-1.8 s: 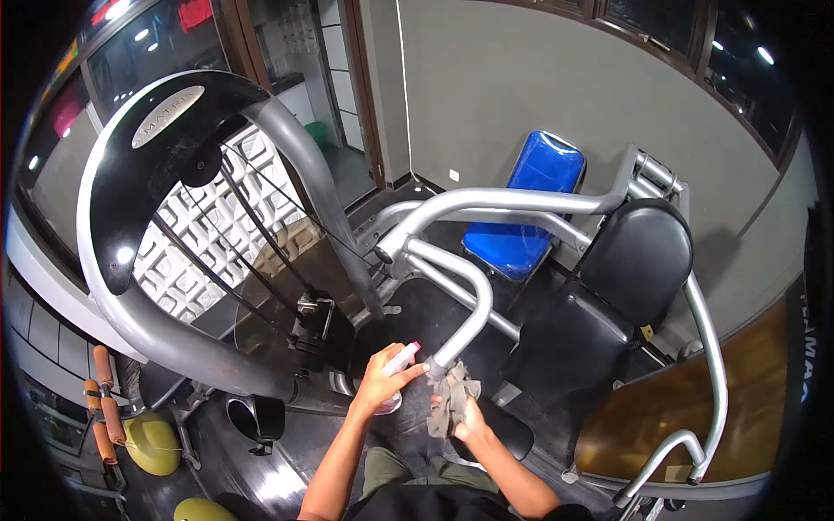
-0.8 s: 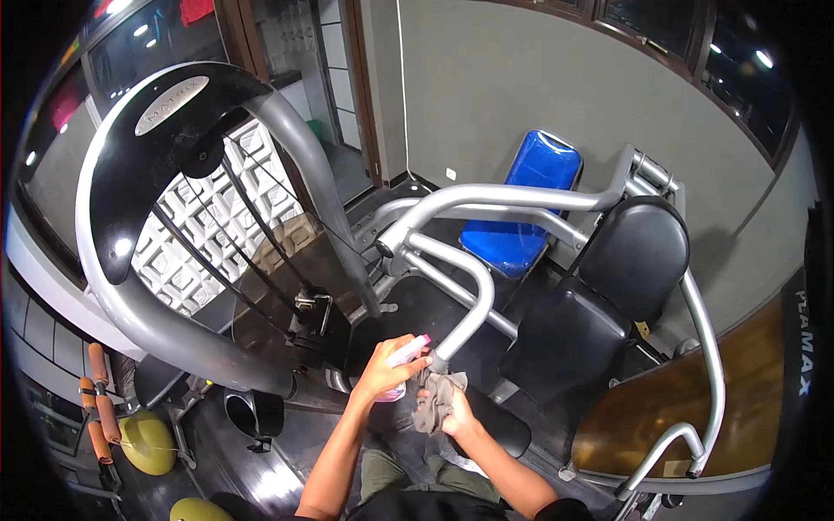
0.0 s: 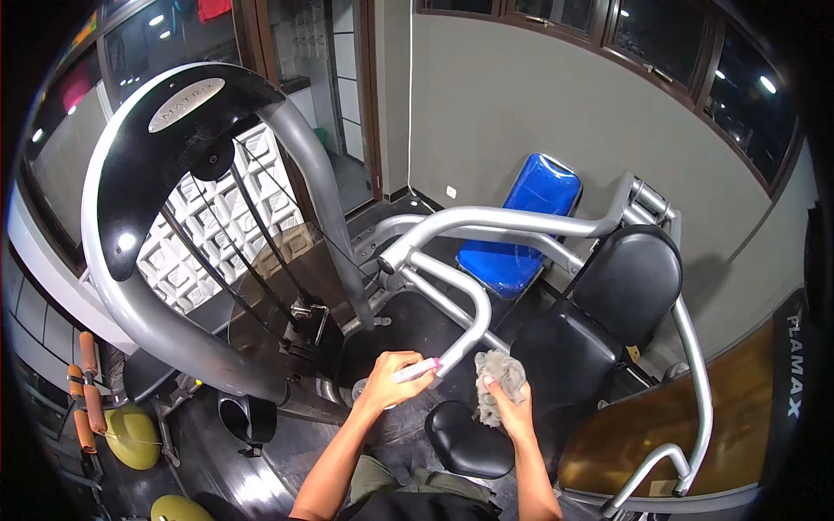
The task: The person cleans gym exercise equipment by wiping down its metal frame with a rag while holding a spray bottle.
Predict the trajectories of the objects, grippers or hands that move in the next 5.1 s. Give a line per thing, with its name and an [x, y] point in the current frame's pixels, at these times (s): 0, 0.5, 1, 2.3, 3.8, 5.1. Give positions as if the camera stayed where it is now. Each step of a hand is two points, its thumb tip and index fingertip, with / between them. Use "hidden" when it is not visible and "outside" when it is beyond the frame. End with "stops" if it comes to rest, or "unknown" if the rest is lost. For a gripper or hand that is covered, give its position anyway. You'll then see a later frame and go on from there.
gray cleaning rag: [498, 383] [430, 369] [431, 383] [459, 390] [458, 377] [439, 333]
spray bottle with pink nozzle: [403, 380] [391, 374] [387, 379] [399, 379] [412, 360] [417, 349]
left hand: [432, 375]/[424, 375] [414, 367]/[403, 366] [412, 371]/[401, 370] [432, 379]/[418, 370] [437, 349]/[427, 352] [427, 332]/[421, 338]
right hand: [488, 380]/[490, 363] [436, 380]/[431, 357] [447, 392]/[428, 370] [453, 374]/[452, 370] [454, 385]/[460, 365] [448, 343]/[453, 329]

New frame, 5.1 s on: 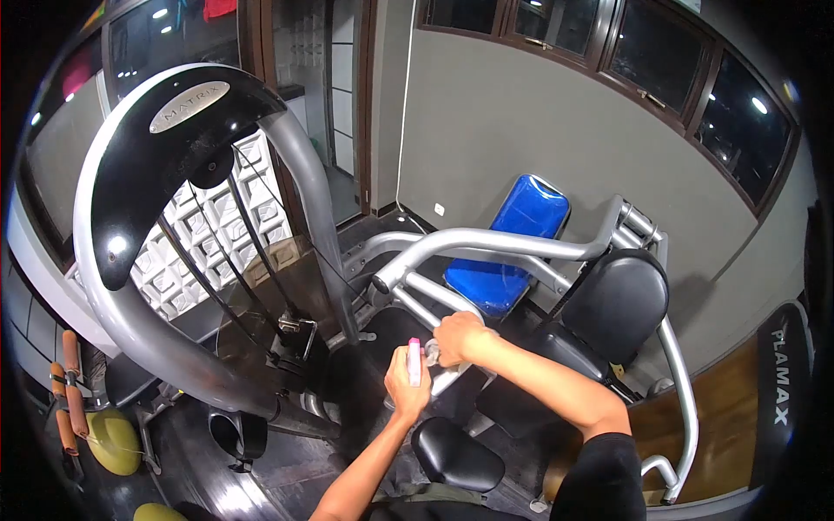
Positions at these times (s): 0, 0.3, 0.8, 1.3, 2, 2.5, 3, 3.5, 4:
gray cleaning rag: [434, 353] [427, 360] [476, 378] [468, 379] [472, 381] [477, 373] [487, 366] [474, 342] [460, 351]
spray bottle with pink nozzle: [412, 369] [408, 370] [420, 371] [420, 372] [422, 370] [427, 373] [431, 371] [437, 364] [417, 302]
left hand: [422, 352]/[416, 358] [417, 352]/[413, 356] [437, 354]/[429, 356] [435, 354]/[429, 356] [438, 356]/[431, 356] [458, 373]/[441, 360] [460, 375]/[445, 364] [458, 375]/[455, 355] [441, 298]/[442, 294]
right hand: [443, 362]/[447, 349] [444, 367]/[446, 352] [466, 392]/[465, 364] [482, 359]/[474, 352] [475, 366]/[477, 355] [468, 375]/[477, 357] [476, 365]/[484, 352] [476, 351]/[474, 335] [471, 349]/[476, 346]

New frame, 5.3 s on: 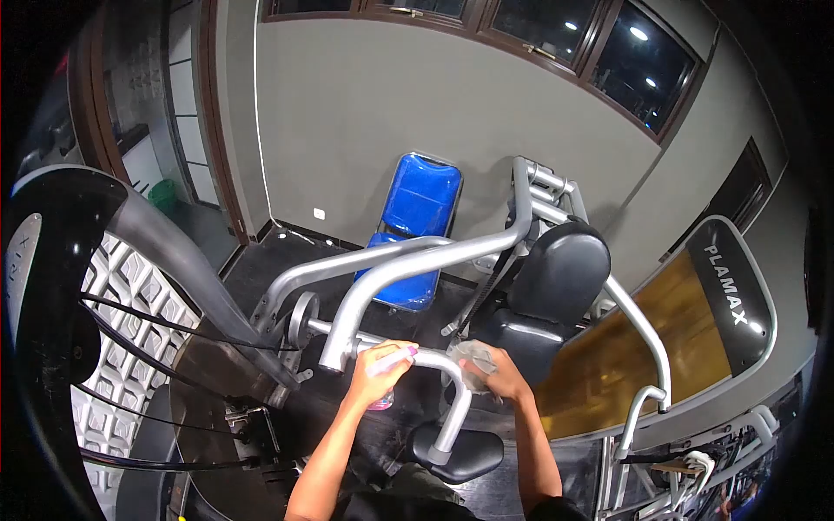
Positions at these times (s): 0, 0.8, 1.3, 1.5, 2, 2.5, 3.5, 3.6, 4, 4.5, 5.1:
gray cleaning rag: [473, 362] [443, 364] [439, 373] [449, 379] [456, 359] [439, 361] [447, 352] [427, 348] [446, 353] [433, 363] [452, 346]
spray bottle with pink nozzle: [384, 376] [384, 374] [385, 375] [385, 376] [383, 377] [383, 377] [355, 376] stops
left hand: [409, 363]/[412, 355] [409, 364]/[412, 355] [409, 365]/[412, 356] [409, 365]/[412, 356] [410, 365]/[412, 360] [408, 365]/[409, 361] [378, 353]/[376, 353] [376, 349]/[374, 349] [365, 336]/[367, 341] stops
right hand: [461, 363]/[458, 351] [446, 380]/[437, 356] [448, 381]/[433, 372] [459, 389]/[446, 380] [444, 365]/[443, 349] [431, 338]/[418, 341] [449, 364]/[436, 344] [433, 357]/[418, 339] [457, 367]/[436, 348] [449, 369]/[428, 367] [441, 356]/[430, 343]

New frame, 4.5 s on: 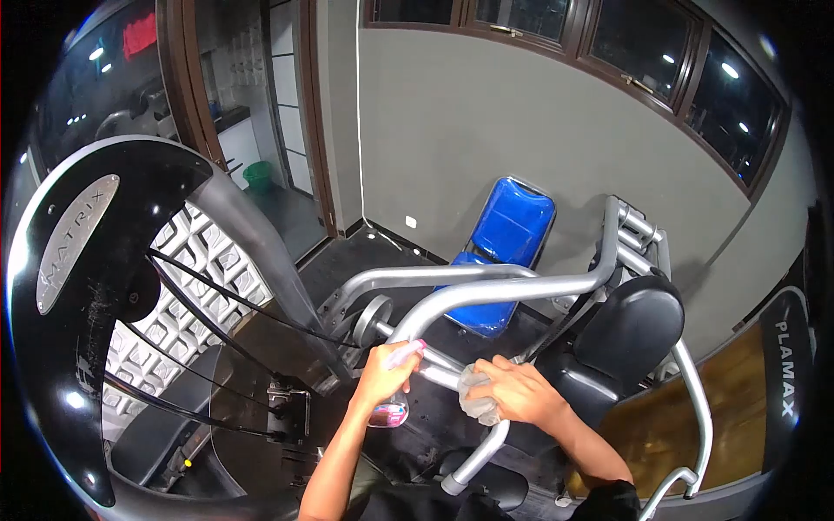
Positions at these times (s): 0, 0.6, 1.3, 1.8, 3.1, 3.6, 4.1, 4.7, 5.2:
gray cleaning rag: [477, 395] [501, 382] [467, 394] [487, 375] [446, 370] [424, 378] [426, 385] [420, 367] [425, 349]
left hand: [419, 354]/[422, 358] [418, 355]/[421, 360] [425, 357]/[425, 362] [411, 359]/[418, 361] [403, 351]/[408, 360] [401, 351]/[407, 361] [393, 352]/[402, 351] [389, 351]/[397, 358] [387, 351]/[396, 363]
right hand: [491, 405]/[471, 397] [487, 389]/[481, 374] [469, 375]/[449, 374] [476, 387]/[470, 367] [437, 359]/[423, 358] [434, 382]/[414, 374] [424, 385]/[412, 380] [417, 379]/[409, 357] [418, 354]/[421, 333]

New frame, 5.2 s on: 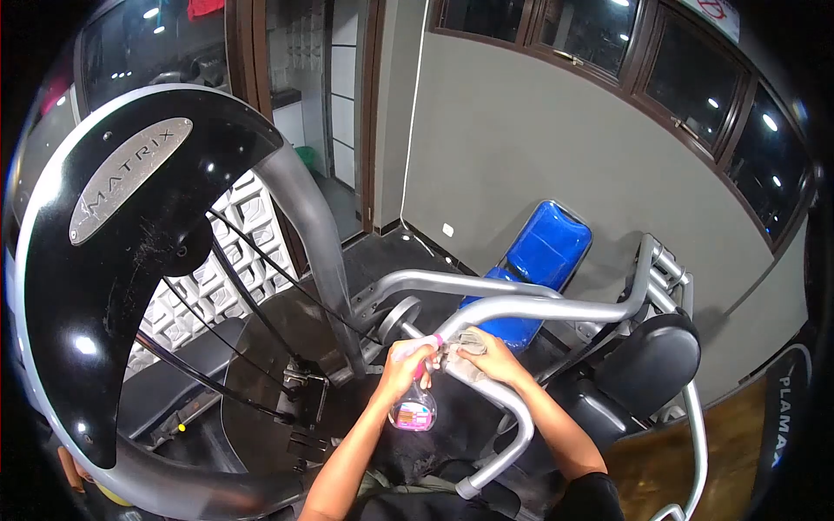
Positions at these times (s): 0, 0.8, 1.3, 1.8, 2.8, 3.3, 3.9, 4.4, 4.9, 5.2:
gray cleaning rag: [463, 352] [464, 354] [444, 376] [448, 369] [436, 347] [420, 361] [393, 360] [422, 385] [410, 396] [410, 409]
spray bottle with pink nozzle: [414, 389] [415, 393] [414, 391] [412, 392] [367, 386] [376, 382] [366, 369] [378, 380] [373, 381] [370, 381]
left hand: [432, 347]/[437, 360] [427, 352]/[435, 361] [414, 343]/[425, 357] [415, 345]/[425, 360] [392, 357]/[391, 360] [391, 347]/[395, 340] [379, 333]/[387, 328] [402, 351]/[407, 348] [404, 354]/[408, 351] [398, 357]/[405, 352]
right hand: [456, 356]/[460, 336] [458, 356]/[457, 350] [452, 376]/[438, 370] [452, 373]/[441, 357] [437, 356]/[437, 336] [433, 367]/[417, 349] [414, 364]/[409, 353] [434, 402]/[439, 375] [425, 379]/[409, 370] [426, 391]/[411, 382]

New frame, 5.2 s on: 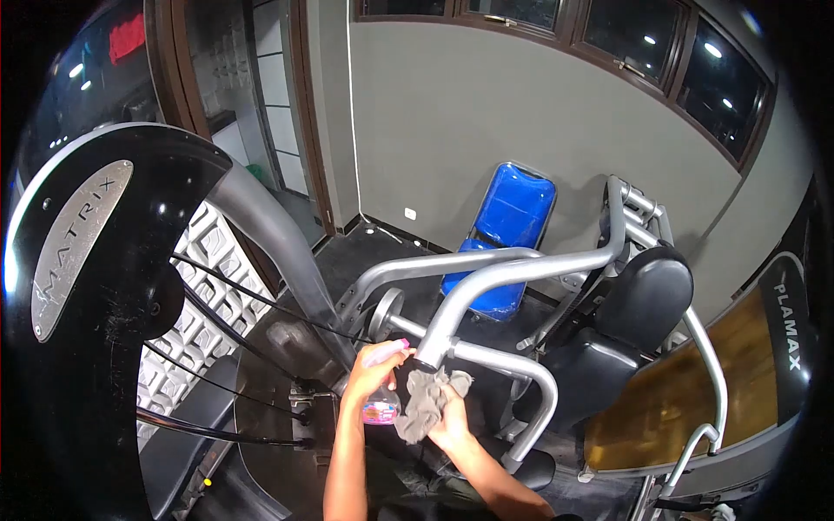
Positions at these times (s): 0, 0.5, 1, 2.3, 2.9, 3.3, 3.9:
gray cleaning rag: [427, 402] [406, 396] [398, 389] [429, 322] [410, 349] [433, 336] [472, 325]
spray bottle with pink nozzle: [382, 387] [373, 384] [364, 379] [364, 381] [356, 349] [370, 343] [398, 346]
left hand: [402, 355]/[408, 347] [398, 353]/[406, 349] [388, 348]/[392, 343] [380, 352]/[386, 345] [373, 318]/[378, 317] [387, 315]/[390, 315] [434, 341]/[423, 332]
right hand: [439, 380]/[421, 375] [419, 372]/[401, 367] [410, 368]/[400, 363] [448, 322]/[434, 310] [413, 350]/[417, 333] [455, 332]/[430, 325] [478, 326]/[467, 312]

